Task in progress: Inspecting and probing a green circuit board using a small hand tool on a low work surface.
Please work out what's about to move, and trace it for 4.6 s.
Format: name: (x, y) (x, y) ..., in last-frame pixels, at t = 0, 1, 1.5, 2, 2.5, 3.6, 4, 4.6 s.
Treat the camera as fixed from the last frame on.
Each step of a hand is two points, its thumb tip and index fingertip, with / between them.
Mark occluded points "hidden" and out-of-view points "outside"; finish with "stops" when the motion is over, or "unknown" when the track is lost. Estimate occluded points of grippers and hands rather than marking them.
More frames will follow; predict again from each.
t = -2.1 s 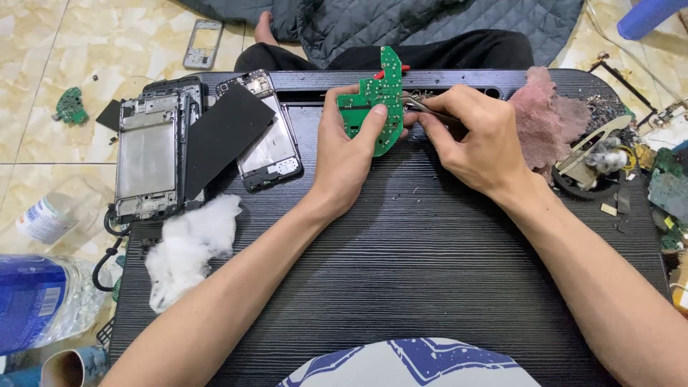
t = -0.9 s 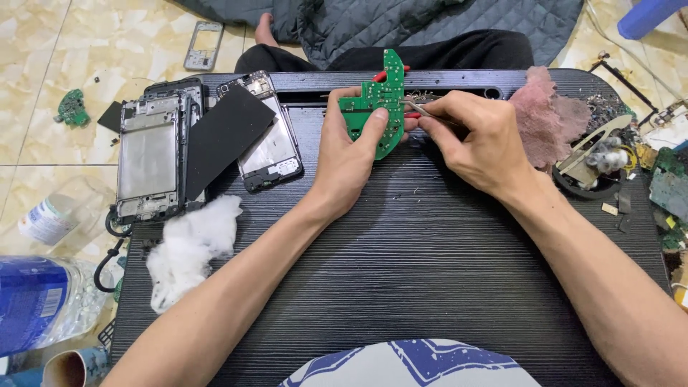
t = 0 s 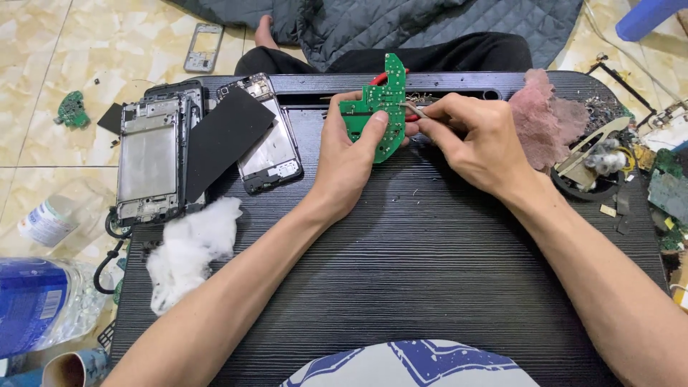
green circuit board: (383, 109) (389, 113) (394, 125) (389, 111) (385, 113) stops
left hand: (383, 116)/(372, 96) (387, 119)/(379, 97) (389, 121)/(406, 116) (388, 118)/(378, 97) (380, 112)/(379, 98) (374, 112)/(372, 99) stops

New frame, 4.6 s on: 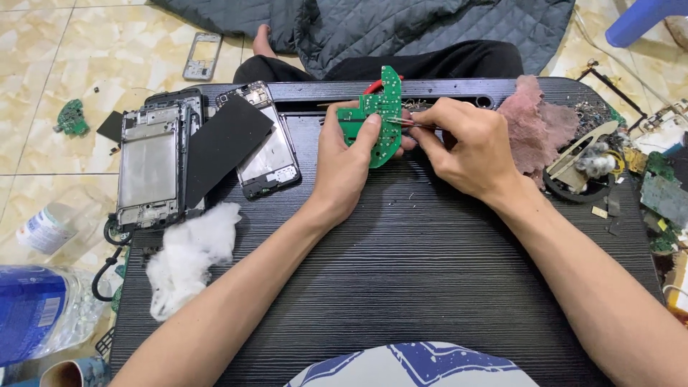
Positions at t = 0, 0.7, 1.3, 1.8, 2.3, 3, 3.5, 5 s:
metal tweezers: (424, 126) (424, 122) (424, 120) (429, 112) stops
right hand: (414, 124)/(415, 122) (415, 125)/(416, 118) (413, 122)/(416, 116) (420, 112)/(418, 109) (421, 109)/(417, 108) (419, 110)/(418, 112) (417, 110)/(416, 115) (422, 115)/(419, 118)

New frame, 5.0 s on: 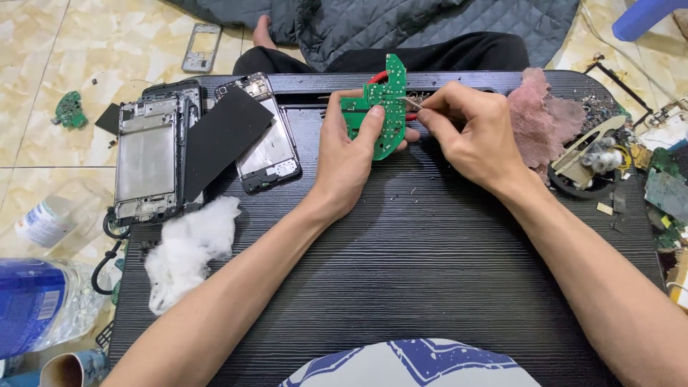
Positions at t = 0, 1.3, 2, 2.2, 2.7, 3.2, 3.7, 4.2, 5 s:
right hand: (423, 111)/(421, 114) (421, 114)/(427, 116) (423, 112)/(426, 111) (423, 112)/(424, 109) (422, 115)/(425, 112) (422, 117)/(423, 114) (417, 113)/(422, 113) stops

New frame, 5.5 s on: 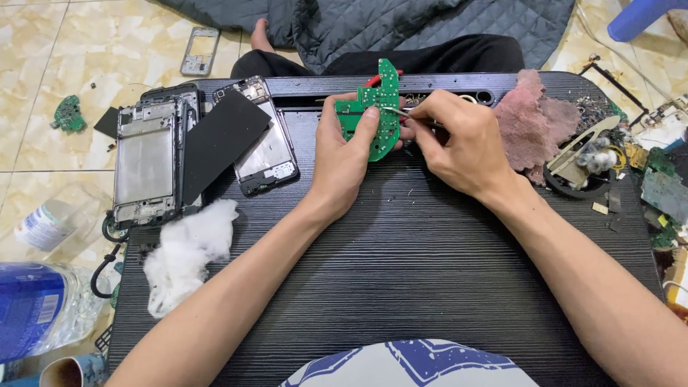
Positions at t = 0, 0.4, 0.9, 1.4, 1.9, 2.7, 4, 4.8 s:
metal tweezers: (419, 118) (433, 108) (420, 114) (420, 119) (415, 130) (415, 130) (426, 122) (421, 128)
left hand: (372, 108)/(366, 93) (368, 114)/(362, 95) (375, 117)/(364, 86) (379, 120)/(371, 85) (378, 122)/(372, 96) (377, 123)/(373, 98) (391, 123)/(388, 94) (386, 121)/(383, 96)
right hand: (411, 120)/(410, 120) (423, 103)/(420, 104) (410, 112)/(406, 105) (410, 116)/(412, 115) (410, 125)/(408, 127) (409, 125)/(413, 134) (415, 123)/(421, 125) (412, 125)/(414, 138)

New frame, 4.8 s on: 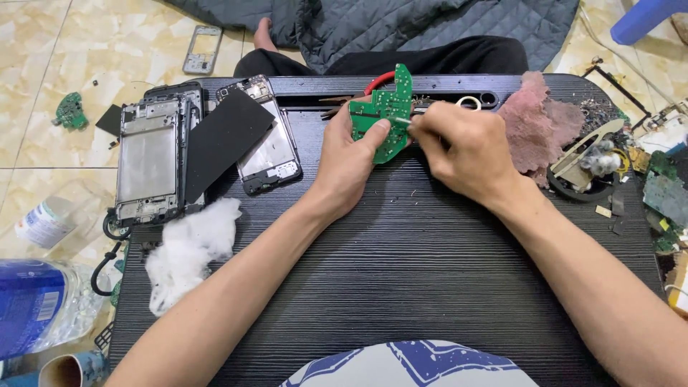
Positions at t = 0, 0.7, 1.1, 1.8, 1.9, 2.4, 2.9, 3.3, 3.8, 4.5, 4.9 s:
metal tweezers: (425, 128) (426, 120) (427, 119) (449, 96) (445, 103) (424, 114) (423, 118) (422, 120) (418, 119) (427, 122) (430, 115)
right hand: (415, 124)/(417, 137) (414, 122)/(417, 116) (417, 121)/(420, 119) (445, 99)/(448, 94) (438, 104)/(441, 95) (420, 118)/(420, 102) (416, 116)/(412, 109) (413, 119)/(417, 111) (413, 118)/(411, 118) (415, 121)/(414, 120) (419, 115)/(420, 115)

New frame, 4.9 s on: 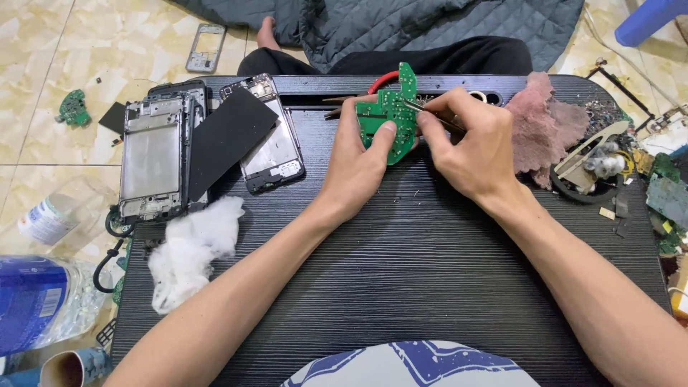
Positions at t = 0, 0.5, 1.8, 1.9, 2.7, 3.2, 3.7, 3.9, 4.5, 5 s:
metal tweezers: (432, 114) (426, 122) (423, 128) (428, 117) (430, 118) (428, 120) (432, 116) (430, 118) (432, 122) (428, 125)
right hand: (421, 114)/(422, 114) (420, 117)/(416, 121) (418, 126)/(418, 129) (424, 118)/(423, 118) (423, 118)/(422, 120) (418, 120)/(420, 122) (424, 115)/(426, 118) (420, 121)/(423, 119) stops

